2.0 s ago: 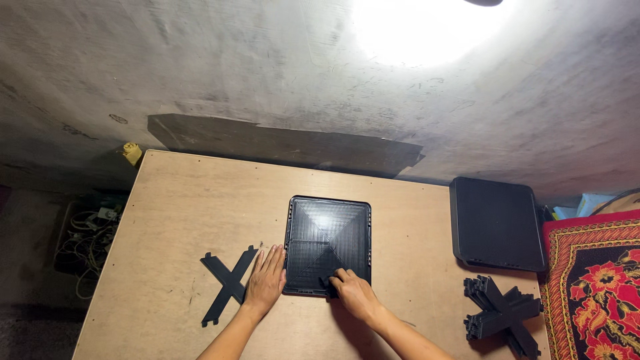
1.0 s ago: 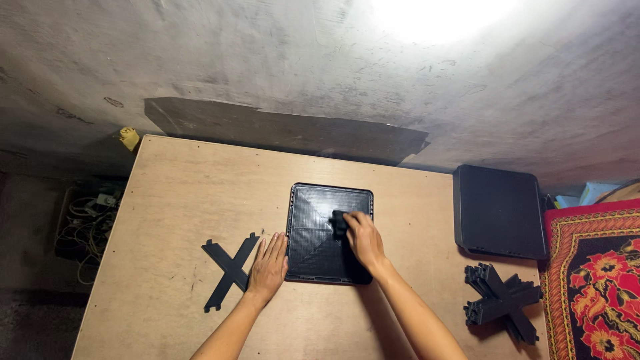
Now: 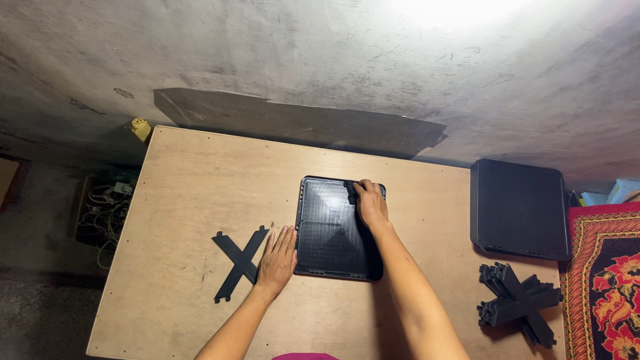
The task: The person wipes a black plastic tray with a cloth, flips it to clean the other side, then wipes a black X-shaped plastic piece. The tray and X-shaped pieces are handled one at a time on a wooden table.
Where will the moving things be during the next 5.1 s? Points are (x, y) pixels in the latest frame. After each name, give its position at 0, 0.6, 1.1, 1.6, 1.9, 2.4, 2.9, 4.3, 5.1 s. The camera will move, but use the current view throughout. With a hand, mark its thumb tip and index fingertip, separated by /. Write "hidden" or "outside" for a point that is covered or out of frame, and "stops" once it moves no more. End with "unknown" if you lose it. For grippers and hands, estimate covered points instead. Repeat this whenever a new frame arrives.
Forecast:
small black cloth: (352, 191) (352, 258) (353, 212) (358, 198) (357, 252) (359, 223) (361, 193) (359, 191) (340, 244)
right hand: (361, 197)/(354, 184) (363, 266)/(357, 251) (363, 219)/(356, 205) (370, 204)/(363, 190) (368, 258)/(363, 241) (371, 224)/(366, 218) (373, 196)/(366, 186) (371, 198)/(364, 186) (351, 253)/(345, 240)

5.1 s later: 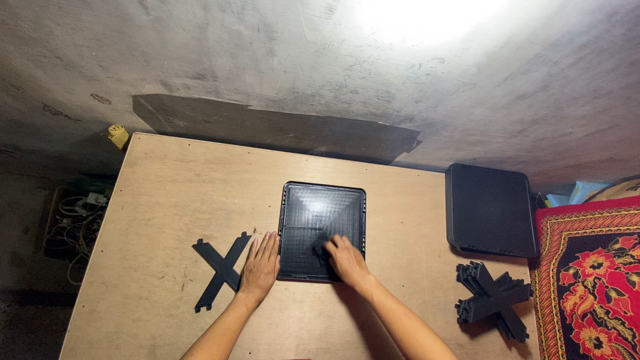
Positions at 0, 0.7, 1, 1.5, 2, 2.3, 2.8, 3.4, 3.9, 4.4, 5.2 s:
small black cloth: (322, 249) (323, 201) (312, 254) (308, 233) (311, 198) (299, 260) (293, 237) (301, 195) (290, 275) (293, 206) (284, 192)
right hand: (333, 258)/(326, 245) (333, 206)/(329, 194) (325, 261)/(318, 246) (320, 238)/(313, 227) (323, 199)/(316, 189) (313, 266)/(304, 252) (307, 241)/(297, 230) (309, 192)/(305, 186) (301, 277)/(291, 266) (303, 214)/(294, 203) (287, 203)/(288, 193)

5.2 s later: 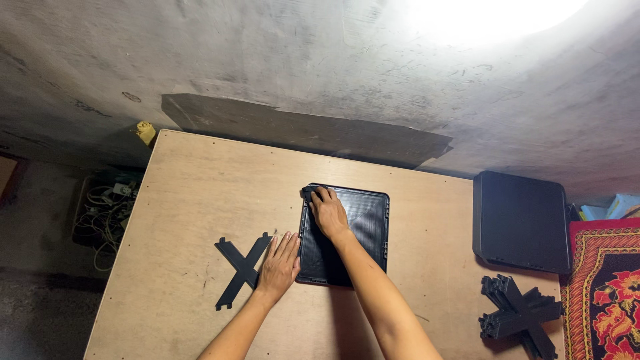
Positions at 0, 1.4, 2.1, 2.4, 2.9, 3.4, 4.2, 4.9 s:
small black cloth: (308, 193) (323, 203) (331, 202) (310, 198) (375, 215) (318, 210) (378, 224) (309, 212)
right hand: (311, 204)/(313, 194) (328, 210)/(324, 197) (337, 206)/(339, 197) (310, 211)/(309, 202) (375, 221)/(378, 211) (322, 216)/(322, 206) (377, 232)/(382, 221) (311, 226)/(309, 212)

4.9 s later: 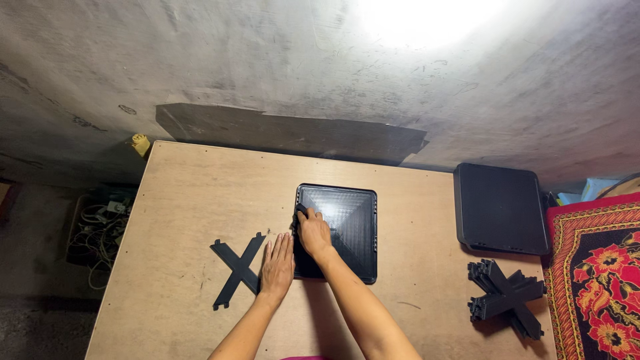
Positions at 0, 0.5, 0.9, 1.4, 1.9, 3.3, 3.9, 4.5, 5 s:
small black cloth: (301, 212) (368, 223) (320, 223) (308, 235) (361, 234) (357, 238) (300, 242) (360, 244) (298, 254)
left hand: (292, 256)/(289, 236) (293, 256)/(291, 236) (295, 261)/(290, 240) (295, 273)/(290, 251) (296, 273)/(290, 250) (296, 279)/(289, 255) stops
right hand: (303, 225)/(300, 213) (367, 236)/(370, 220) (326, 232)/(324, 217) (311, 242)/(309, 231) (362, 239)/(365, 232) (354, 249)/(358, 239) (300, 253)/(302, 247) (361, 253)/(362, 238) (300, 261)/(299, 250)

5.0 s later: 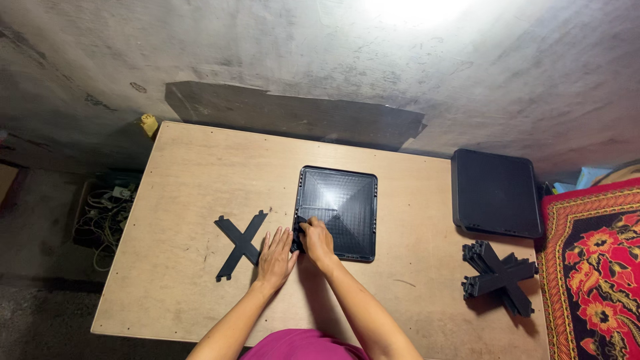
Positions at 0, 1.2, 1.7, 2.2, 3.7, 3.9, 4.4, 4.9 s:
small black cloth: (299, 229) (297, 236) (361, 244) (319, 230) (305, 219) (334, 218) (348, 211) (305, 212)
left hand: (297, 253)/(290, 231) (295, 257)/(289, 232) (300, 255)/(290, 232) (300, 254)/(290, 232) (298, 256)/(298, 243) stops
right hand: (301, 235)/(301, 225) (300, 239)/(299, 234) (362, 252)/(362, 238) (325, 236)/(323, 227) (312, 229)/(306, 216) (337, 229)/(335, 215) (351, 217)/(352, 207) (312, 222)/(307, 209)

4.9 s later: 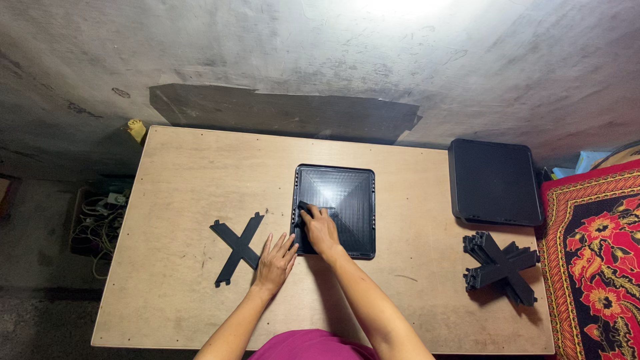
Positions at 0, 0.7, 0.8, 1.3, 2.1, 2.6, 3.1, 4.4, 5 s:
small black cloth: (301, 214) (345, 204) (330, 201) (310, 204) (321, 193) (318, 196) (358, 195) (350, 186) (302, 184)
right hand: (308, 223)/(302, 211) (350, 211)/(349, 200) (334, 210)/(334, 196) (311, 217)/(312, 202) (326, 202)/(324, 191) (322, 204)/(317, 193) (360, 203)/(359, 191) (352, 189)/(355, 180) (300, 198)/(304, 185)

